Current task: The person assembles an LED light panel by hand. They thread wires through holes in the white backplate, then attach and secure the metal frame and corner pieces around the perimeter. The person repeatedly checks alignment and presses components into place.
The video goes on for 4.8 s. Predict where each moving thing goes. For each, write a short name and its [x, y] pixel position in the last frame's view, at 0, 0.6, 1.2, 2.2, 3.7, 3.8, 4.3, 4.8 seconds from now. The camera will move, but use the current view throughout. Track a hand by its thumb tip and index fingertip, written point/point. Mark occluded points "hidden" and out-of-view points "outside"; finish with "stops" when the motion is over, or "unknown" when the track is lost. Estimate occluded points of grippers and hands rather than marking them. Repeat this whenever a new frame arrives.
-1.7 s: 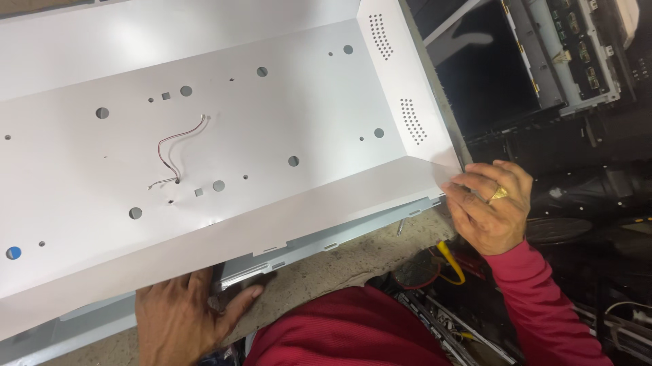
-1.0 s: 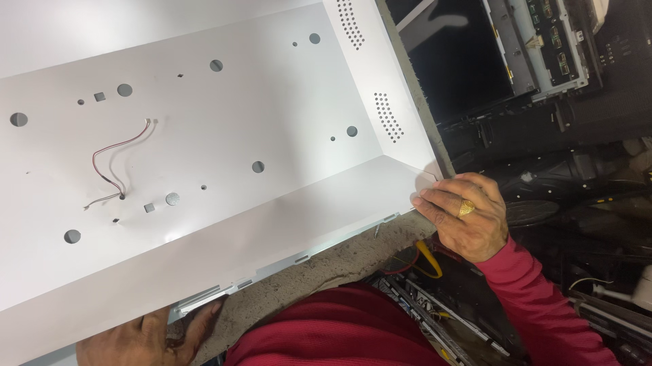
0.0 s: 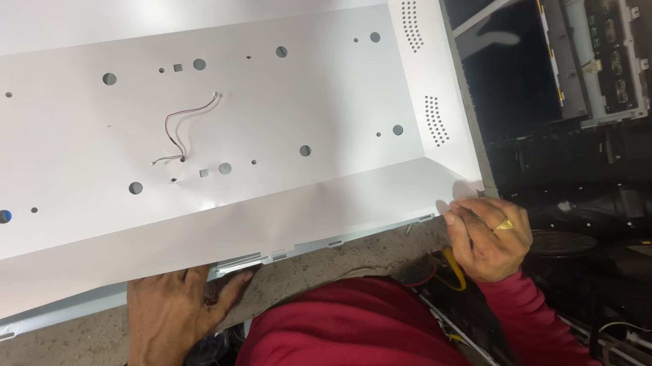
white perforated reflector sheet: [191, 120] [189, 122] [184, 121] [179, 126] [171, 126] [172, 126] [174, 126] [188, 119]
left hand: [243, 274]/[204, 252] [242, 287]/[210, 248] [176, 296]/[150, 295] [107, 285]/[102, 271] [126, 311]/[123, 294] [123, 309]/[119, 294] [194, 290]/[183, 280] [271, 280]/[267, 268]
right hand: [448, 212]/[454, 207] [449, 211]/[425, 186] [443, 209]/[420, 179] [339, 242]/[344, 206] [283, 269]/[280, 256] [285, 266]/[277, 257] [288, 269]/[268, 270] [304, 258]/[296, 239]

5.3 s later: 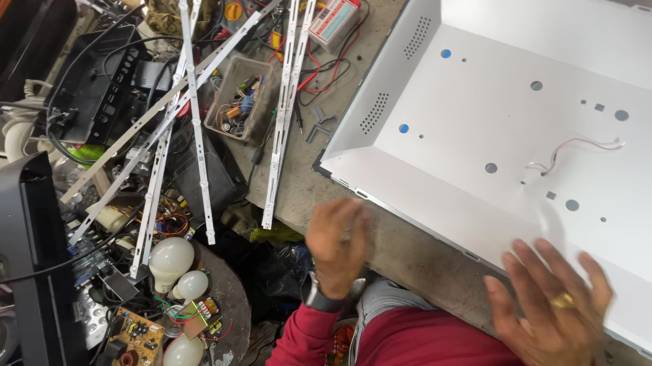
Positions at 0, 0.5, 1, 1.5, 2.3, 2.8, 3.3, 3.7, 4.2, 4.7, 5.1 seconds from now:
white perforated reflector sheet: [576, 150] [539, 146] [501, 141] [486, 143] [507, 144] [541, 148] [563, 153] [568, 154] [575, 155] [578, 159] [622, 171]
left hand: [363, 208]/[356, 200] [322, 170]/[323, 158] [316, 169]/[326, 156] [328, 172]/[329, 154] [331, 178]/[317, 154] [322, 181]/[307, 152] [382, 219]/[403, 196] [398, 232]/[419, 206] [408, 243]/[418, 208] [417, 256]/[431, 216] [565, 335]/[609, 326]
right hand: [497, 283]/[512, 263] [352, 189]/[349, 166] [345, 183]/[336, 181] [337, 189]/[334, 183] [335, 219]/[350, 174] [352, 228]/[365, 177] [418, 241]/[419, 212] [503, 281]/[519, 250] [536, 309]/[579, 284] outside outside

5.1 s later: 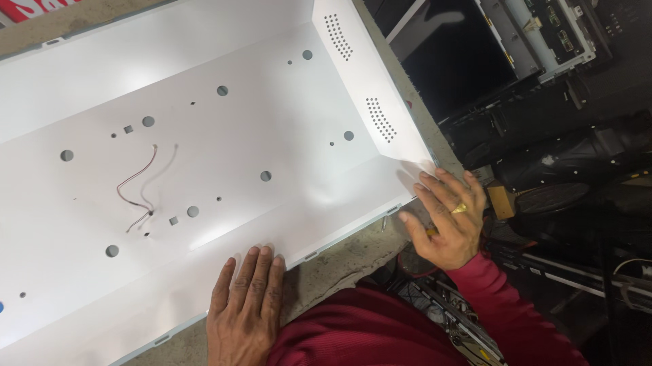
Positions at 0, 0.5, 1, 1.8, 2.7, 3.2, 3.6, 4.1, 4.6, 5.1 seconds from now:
white perforated reflector sheet: [151, 175] [152, 175] [156, 171] [166, 162] [172, 157] [170, 157] [170, 157] [170, 162] [171, 163] [183, 149]
left hand: [273, 288]/[278, 258] [303, 263]/[314, 233] [328, 244]/[325, 211] [247, 282]/[234, 258] [177, 324]/[150, 314] [182, 320]/[168, 302] [97, 363]/[58, 353] outside/[61, 352] [229, 312]/[218, 291] [194, 332]/[187, 307]
right hand: [403, 213]/[416, 187] [408, 213]/[420, 183] [388, 198]/[378, 180] [299, 250]/[291, 236] [314, 240]/[298, 213] [218, 298]/[193, 287] [218, 297]/[197, 283] [220, 306]/[201, 291] [294, 271]/[275, 269] [315, 258]/[304, 243]

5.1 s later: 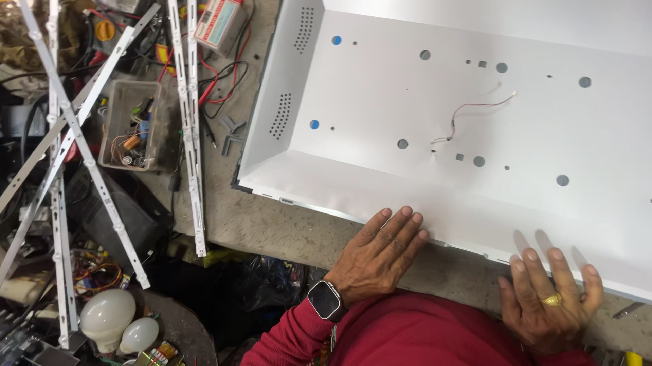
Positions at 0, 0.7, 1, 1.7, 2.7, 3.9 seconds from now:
white perforated reflector sheet: [471, 110] [478, 104] [478, 104] [478, 104] [478, 104] [393, 63]
black plastic corner piece: [237, 185] [237, 185] [237, 185] [237, 185] hidden [246, 163]
left hand: [405, 252]/[423, 231] [329, 222]/[326, 202] [281, 210]/[278, 187] [230, 180]/[215, 165] [231, 160]/[236, 152] [227, 167]/[243, 155]
right hand: [503, 280]/[514, 262] [511, 269]/[521, 248] [509, 269]/[520, 245] [466, 258]/[480, 223] [409, 185]/[405, 165] [244, 154]/[235, 145]

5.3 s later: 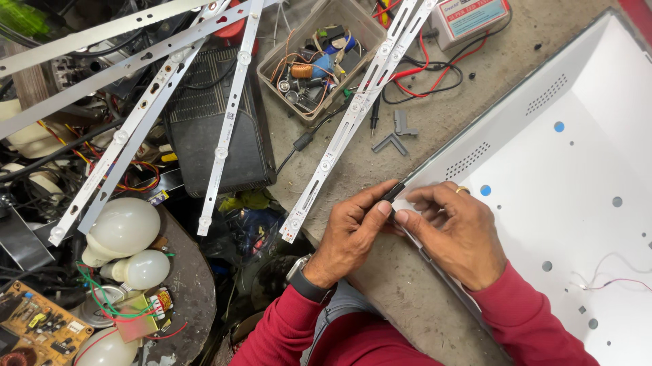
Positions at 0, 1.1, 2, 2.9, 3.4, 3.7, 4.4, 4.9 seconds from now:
white perforated reflector sheet: [606, 254] [613, 271] [614, 268] [616, 265] [620, 265] [617, 264] [619, 266] [622, 262]
left hand: [387, 205]/[399, 183] [375, 222]/[388, 205] [391, 214]/[395, 197] [392, 201]/[381, 193] [389, 201]/[383, 187] stops
right hand: [403, 216]/[412, 197] [405, 225]/[411, 207] [402, 227]/[411, 204] [401, 216]/[405, 216] [408, 213]/[411, 220] [402, 208]/[408, 210] [404, 209]/[412, 225] [403, 205]/[413, 220]

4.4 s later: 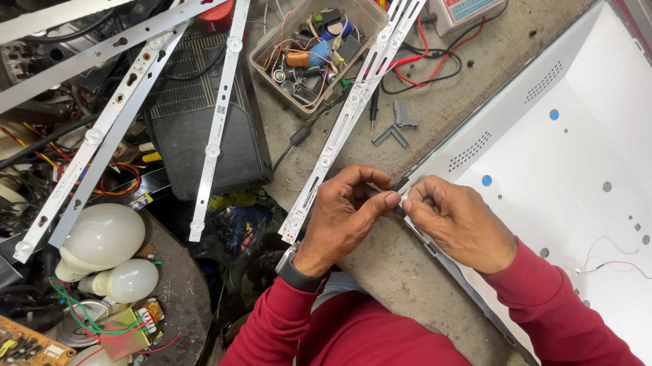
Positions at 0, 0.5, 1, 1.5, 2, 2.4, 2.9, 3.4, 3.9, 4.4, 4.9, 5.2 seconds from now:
left hand: [394, 197]/[389, 183] [393, 196]/[388, 183] [406, 224]/[392, 198] [397, 216]/[387, 196] [396, 217]/[386, 199] [396, 217]/[387, 200] [396, 216]/[385, 201] [392, 213]/[386, 199] [391, 213]/[386, 198] [391, 208]/[386, 198] [396, 216]/[389, 200] [397, 214]/[394, 198]
right hand: [409, 202]/[417, 217] [410, 198]/[418, 212] [413, 201]/[424, 214] [408, 201]/[417, 210] [407, 211]/[411, 197] [411, 221]/[409, 200] [408, 220]/[403, 196] [401, 248]/[400, 211] [414, 195]/[407, 176] [404, 211]/[404, 190] [403, 207]/[408, 172] [410, 206]/[414, 191]

